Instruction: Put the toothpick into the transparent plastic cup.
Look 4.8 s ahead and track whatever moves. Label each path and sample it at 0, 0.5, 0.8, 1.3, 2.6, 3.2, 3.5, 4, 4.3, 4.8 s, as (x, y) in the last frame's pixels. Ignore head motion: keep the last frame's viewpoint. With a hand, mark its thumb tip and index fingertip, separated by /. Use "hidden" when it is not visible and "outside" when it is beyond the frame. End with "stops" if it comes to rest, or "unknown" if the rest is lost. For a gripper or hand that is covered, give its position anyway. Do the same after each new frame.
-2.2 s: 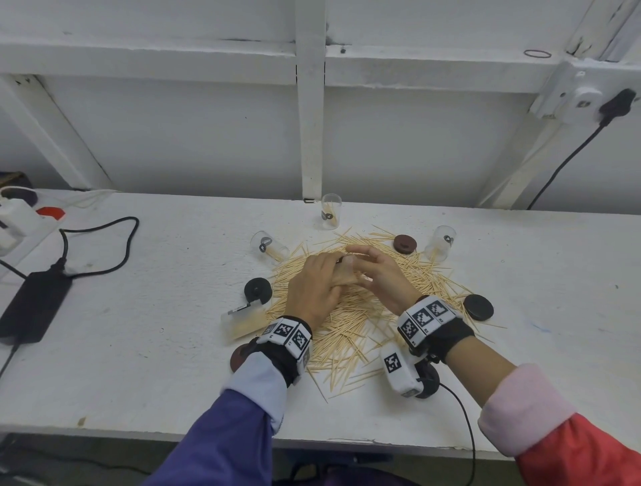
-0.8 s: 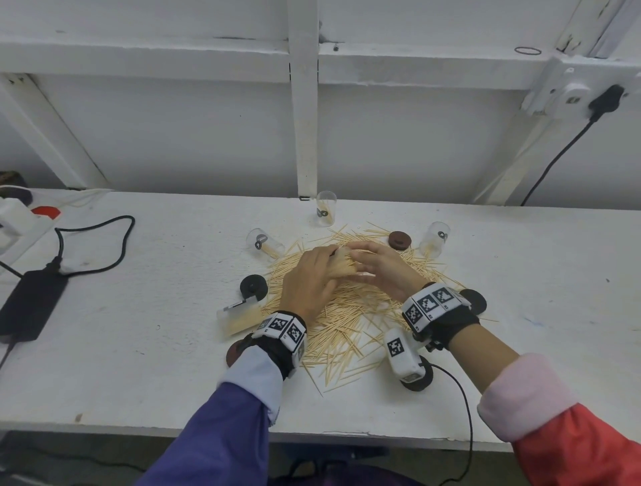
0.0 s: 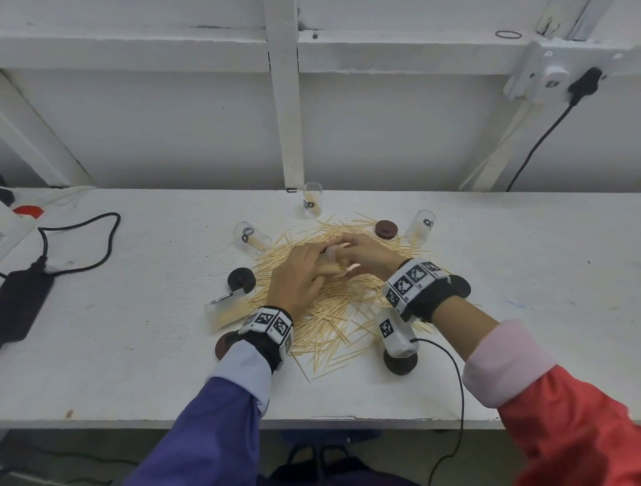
transparent plastic cup with dark label: (329, 261) (317, 253) (315, 252) (314, 252) (308, 253) (315, 257) (316, 260) (321, 263) stops
left hand: (329, 273)/(325, 246) (321, 267)/(310, 239) (319, 267)/(305, 239) (319, 265)/(305, 239) (313, 267)/(302, 240) (319, 272)/(311, 244) (317, 275)/(313, 245) (328, 277)/(317, 248) stops
right hand: (330, 255)/(326, 250) (338, 298)/(329, 271) (331, 311)/(321, 275) (330, 300)/(324, 277) (356, 259)/(358, 259) (360, 248)/(368, 251) (354, 249)/(363, 251) (351, 250)/(355, 251) (356, 248)/(348, 250) (360, 248)/(349, 248)

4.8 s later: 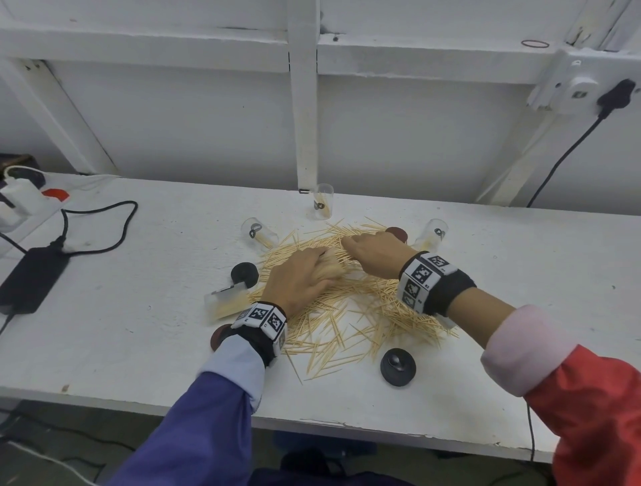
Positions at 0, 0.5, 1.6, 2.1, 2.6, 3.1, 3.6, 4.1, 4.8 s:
right hand: (365, 252)/(354, 250) (353, 257)/(345, 253) (355, 254)/(347, 251) (362, 253)/(350, 255) (356, 251)/(350, 250) (360, 269)/(337, 246) (341, 260)/(339, 246) (362, 261)/(334, 225) (346, 283)/(328, 241)

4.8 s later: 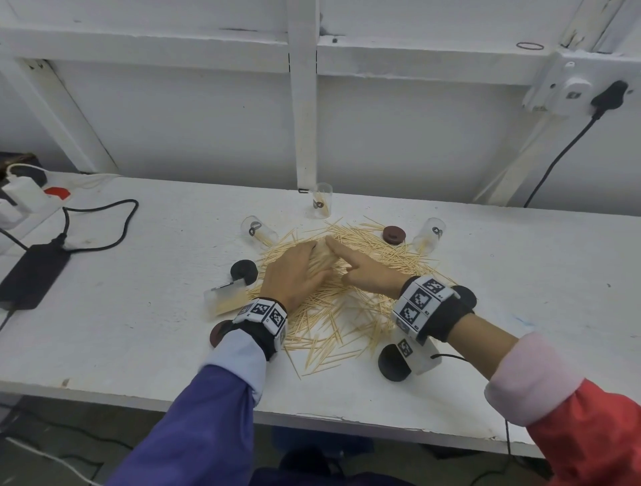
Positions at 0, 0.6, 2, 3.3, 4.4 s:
transparent plastic cup with dark label: (319, 258) (327, 257) (325, 244) (325, 252) (329, 259)
left hand: (334, 268)/(317, 247) (337, 271)/(321, 243) (325, 267)/(317, 227) (326, 265)/(321, 236) (331, 274)/(323, 249)
right hand: (344, 280)/(327, 238) (340, 278)/(336, 223) (333, 265)/(332, 233) (334, 262)/(327, 237) (378, 299)/(369, 255)

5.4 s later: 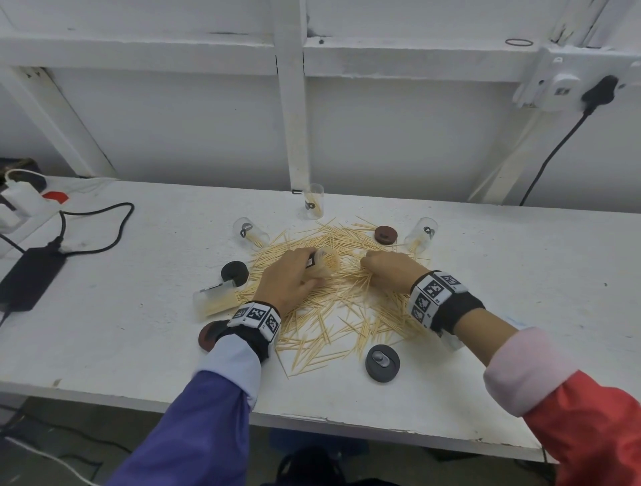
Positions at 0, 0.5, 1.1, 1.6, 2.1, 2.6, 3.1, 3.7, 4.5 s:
small bunch of toothpicks: hidden hidden hidden (360, 259) (354, 257) (348, 261) (341, 263) (336, 261) (336, 258)
right hand: (378, 272)/(373, 273) (368, 273)/(364, 265) (370, 273)/(363, 266) (367, 260)/(370, 265) (353, 260)/(360, 265) (356, 260)/(360, 261) (354, 259)/(354, 257) (349, 251)/(343, 247) (348, 247)/(344, 247)

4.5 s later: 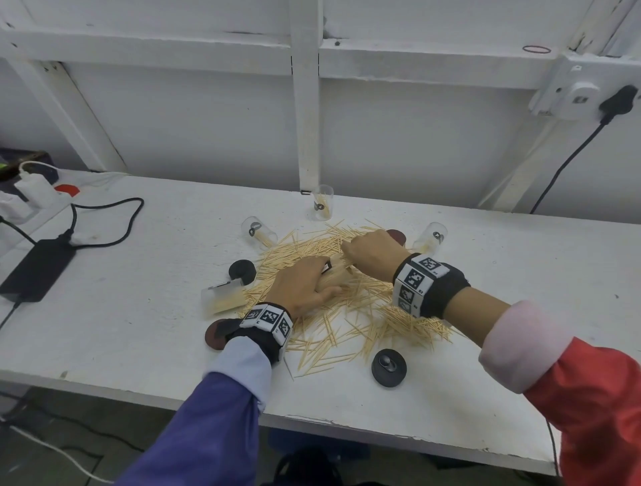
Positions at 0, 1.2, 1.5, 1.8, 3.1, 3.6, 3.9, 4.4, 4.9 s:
transparent plastic cup with dark label: (333, 273) (331, 269) (334, 273) (331, 270) (333, 267) (330, 264) (329, 261) stops
small bunch of toothpicks: (345, 261) (345, 260) (345, 260) (346, 254) (345, 246) hidden hidden hidden hidden
left hand: (343, 285)/(330, 262) (342, 280)/(328, 256) (343, 284)/(330, 263) (344, 282)/(329, 261) (348, 280)/(333, 256) (347, 273)/(328, 260) (347, 275)/(325, 254) (340, 272)/(324, 259) (337, 272)/(328, 246)
right hand: (357, 250)/(353, 249) (353, 256)/(356, 249) (361, 252)/(350, 248) (358, 269)/(340, 241) (349, 237)/(348, 225) (335, 261)/(331, 228) (333, 275)/(337, 225) (332, 283)/(336, 230) (332, 287)/(332, 237)

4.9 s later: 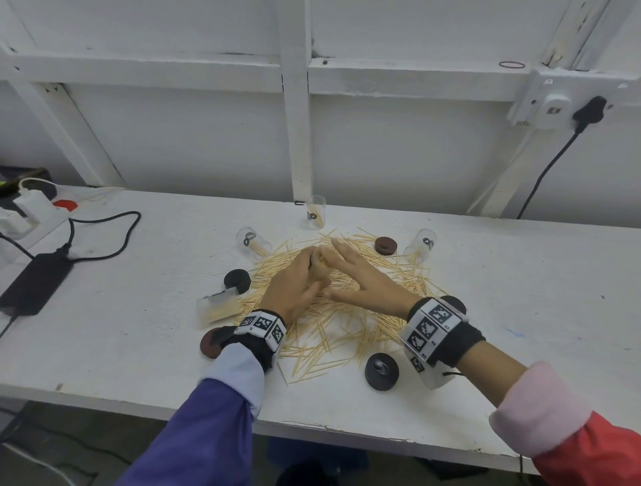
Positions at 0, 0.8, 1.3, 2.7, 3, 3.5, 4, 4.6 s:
transparent plastic cup with dark label: (319, 266) (331, 264) (335, 261) (329, 268) (330, 273) stops
small bunch of toothpicks: hidden hidden hidden hidden hidden hidden (362, 273) (348, 269)
left hand: (330, 279)/(320, 254) (325, 281)/(322, 248) (325, 282)/(321, 240) (327, 284)/(322, 256) (327, 286)/(324, 257) (327, 285)/(322, 258) (318, 285)/(313, 259) (325, 285)/(319, 259)
right hand: (324, 293)/(323, 244) (334, 284)/(334, 253) (338, 284)/(331, 246) (356, 288)/(344, 279) (355, 294)/(348, 279) (354, 279)/(361, 284) (364, 271)/(374, 275) (357, 265)/(372, 278)

